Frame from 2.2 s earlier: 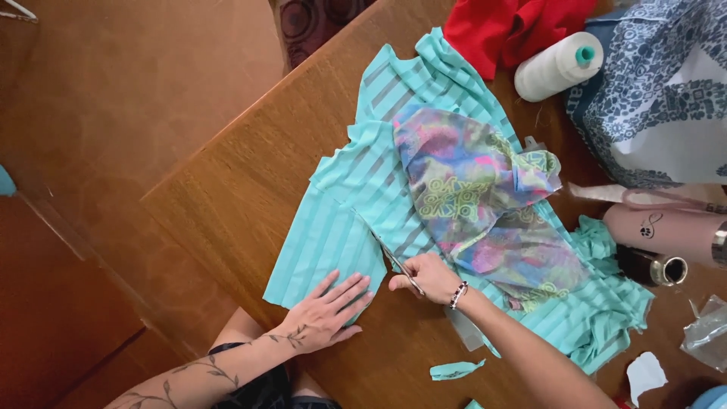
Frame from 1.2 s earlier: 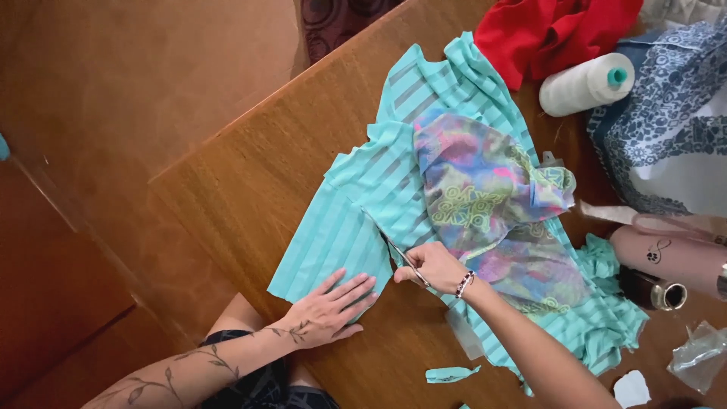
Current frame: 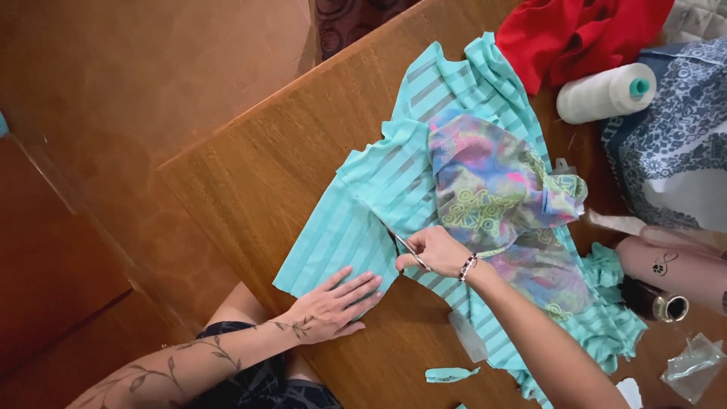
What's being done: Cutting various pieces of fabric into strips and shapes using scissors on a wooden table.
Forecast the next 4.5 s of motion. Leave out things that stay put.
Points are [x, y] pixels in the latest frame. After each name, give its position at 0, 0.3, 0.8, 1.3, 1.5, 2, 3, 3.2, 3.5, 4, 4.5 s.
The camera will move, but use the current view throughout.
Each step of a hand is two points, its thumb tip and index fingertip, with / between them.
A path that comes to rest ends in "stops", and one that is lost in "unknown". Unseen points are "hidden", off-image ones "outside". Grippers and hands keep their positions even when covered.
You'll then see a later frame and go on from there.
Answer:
metal scissors: [403, 243] [404, 244] [401, 242] [393, 235] [393, 235] [393, 232] [386, 224] [386, 224] [378, 219] stops
left hand: [367, 324]/[383, 291] [366, 324]/[381, 292] [366, 325]/[381, 293] [364, 326]/[380, 294] [364, 326]/[379, 293] [352, 274]/[349, 233] [348, 264]/[334, 218] [346, 264]/[332, 218] stops
right hand: [389, 266]/[427, 264] [388, 263]/[429, 258] [390, 266]/[427, 267] [380, 257]/[414, 258] [378, 255]/[416, 258] [380, 256]/[414, 258] [380, 250]/[414, 250] [378, 252]/[413, 253] [369, 246]/[403, 245] stops

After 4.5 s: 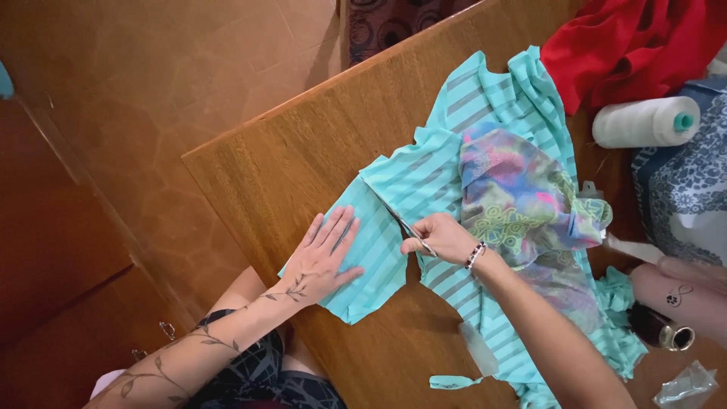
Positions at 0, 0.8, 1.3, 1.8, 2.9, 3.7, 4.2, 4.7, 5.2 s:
metal scissors: [403, 224] [397, 218] [395, 217] [387, 210] [398, 206] [423, 182] [429, 193] stops
curved turquoise fabric panel: [352, 251] [352, 251] [352, 251] [352, 251] [352, 251] [352, 251] [352, 251] [352, 251] [345, 265]
left hand: [365, 269]/[359, 220] [365, 268]/[358, 220] [365, 268]/[358, 220] [363, 268]/[358, 221] [363, 270]/[356, 222] [356, 282]/[361, 234] [323, 267]/[356, 241] [328, 272]/[356, 240] [319, 278]/[352, 248]
right hand: [395, 251]/[429, 251] [385, 240]/[417, 246] [384, 241]/[415, 248] [378, 237]/[407, 243] [386, 233]/[414, 241] [431, 220]/[438, 213] [343, 312]/[353, 299] [363, 332]/[367, 331] [355, 326]/[365, 324]

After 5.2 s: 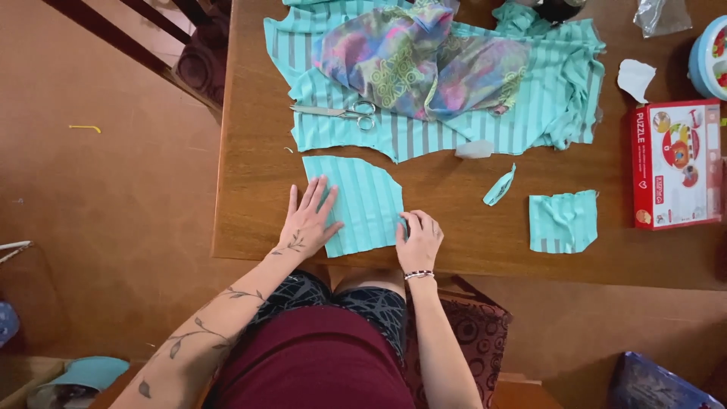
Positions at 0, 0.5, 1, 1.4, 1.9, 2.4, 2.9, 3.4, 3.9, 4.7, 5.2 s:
left hand: [342, 222]/[336, 187] [342, 232]/[340, 211] [391, 227]/[389, 220] [382, 212]/[375, 210] [375, 212]/[374, 212] [376, 213]/[374, 211] [381, 210]/[377, 212] [376, 212]/[374, 213] [381, 215]/[376, 210] [357, 220]/[352, 187] [348, 221]/[346, 189]
right hand: [399, 225]/[402, 216] [407, 226]/[418, 220] [398, 228]/[402, 225] [370, 231]/[375, 227] [397, 221]/[410, 221] [402, 223]/[407, 216] [376, 229]/[377, 219] [398, 212]/[395, 206] [416, 197]/[421, 191] [363, 215]/[365, 196] [358, 206]/[366, 187]

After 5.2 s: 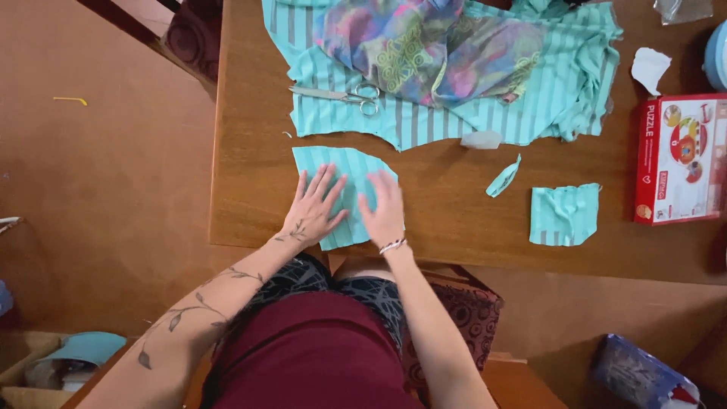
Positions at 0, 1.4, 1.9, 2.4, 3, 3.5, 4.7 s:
large turquoise striped garment: [441, 110] [441, 110] [441, 110] [441, 110] [441, 110] [448, 61] [445, 54]
multicolored tie-dye fabric: [427, 50] [409, 65] [712, 131] [611, 165] stops
left hand: [349, 210]/[348, 176] [494, 69]/[483, 91] [399, 118]/[396, 115] [354, 113]/[354, 107] [397, 135]/[389, 145] [402, 141]/[399, 146] [374, 128]/[375, 138]
right hand: [360, 194]/[368, 175] [533, 51]/[517, 25] outside [523, 148]/[526, 146] [420, 141]/[422, 133] [408, 142]/[413, 135] [387, 128]/[385, 123]

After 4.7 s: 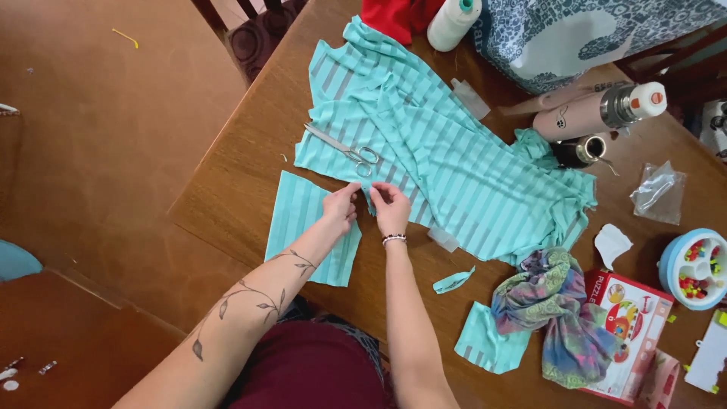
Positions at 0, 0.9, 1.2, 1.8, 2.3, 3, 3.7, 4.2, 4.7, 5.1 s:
small clear plastic pin box: [443, 239] [443, 239] [443, 239] [443, 239] [443, 239] [443, 239] [443, 239] [447, 248] [442, 252] [439, 257]
left hand: [360, 185]/[357, 194] [336, 168]/[334, 174] [336, 170]/[333, 180] [312, 158]/[313, 171] [311, 166]/[308, 166] [313, 165]/[308, 163] [355, 193]/[351, 171] [445, 255]/[460, 244] [446, 262]/[456, 250] [443, 269]/[452, 254]
right hand: [371, 190]/[372, 185] [352, 172]/[355, 164] [341, 170]/[346, 165] [342, 183]/[345, 177] [336, 171]/[341, 160] [319, 172]/[322, 164] [457, 250]/[460, 243] [459, 258]/[458, 256] [450, 269]/[459, 266] [464, 261]/[468, 261]

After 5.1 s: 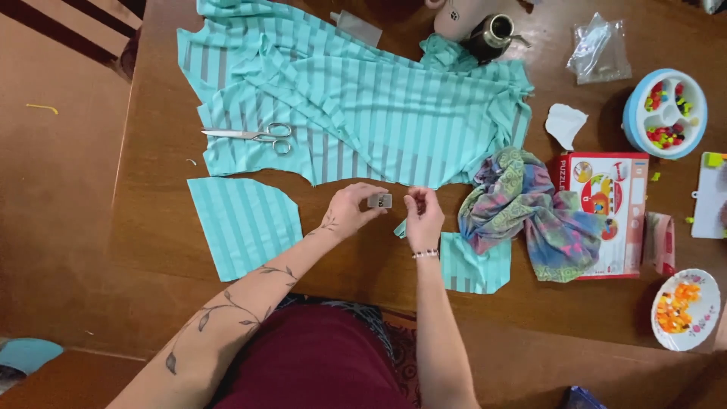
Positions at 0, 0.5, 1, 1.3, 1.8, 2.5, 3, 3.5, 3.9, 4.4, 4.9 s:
narrow turquoise fabric strip: [401, 229] [401, 229] [412, 220] [464, 174] [458, 80] hidden hidden hidden hidden hidden hidden
small turquoise fabric offcut: hidden hidden hidden hidden hidden hidden hidden hidden [200, 162] [188, 184] [317, 180]
left hand: [384, 211]/[387, 193] [382, 214]/[388, 196] [348, 214]/[350, 193] [309, 215]/[312, 200] [304, 208]/[306, 198] [180, 171]/[177, 160] [200, 160]/[192, 161] [193, 164]/[188, 158] [220, 166]/[211, 164] [188, 206]/[184, 199] [267, 238]/[273, 227]
right hand: [407, 196]/[410, 194] [388, 209]/[389, 204] [401, 229]/[407, 230] [450, 169]/[464, 162] [450, 82]/[460, 71] [292, 160]/[290, 155] [231, 158]/[230, 154] [223, 151]/[224, 150] [261, 122]/[263, 117] [248, 187]/[234, 198] [339, 177]/[350, 162]

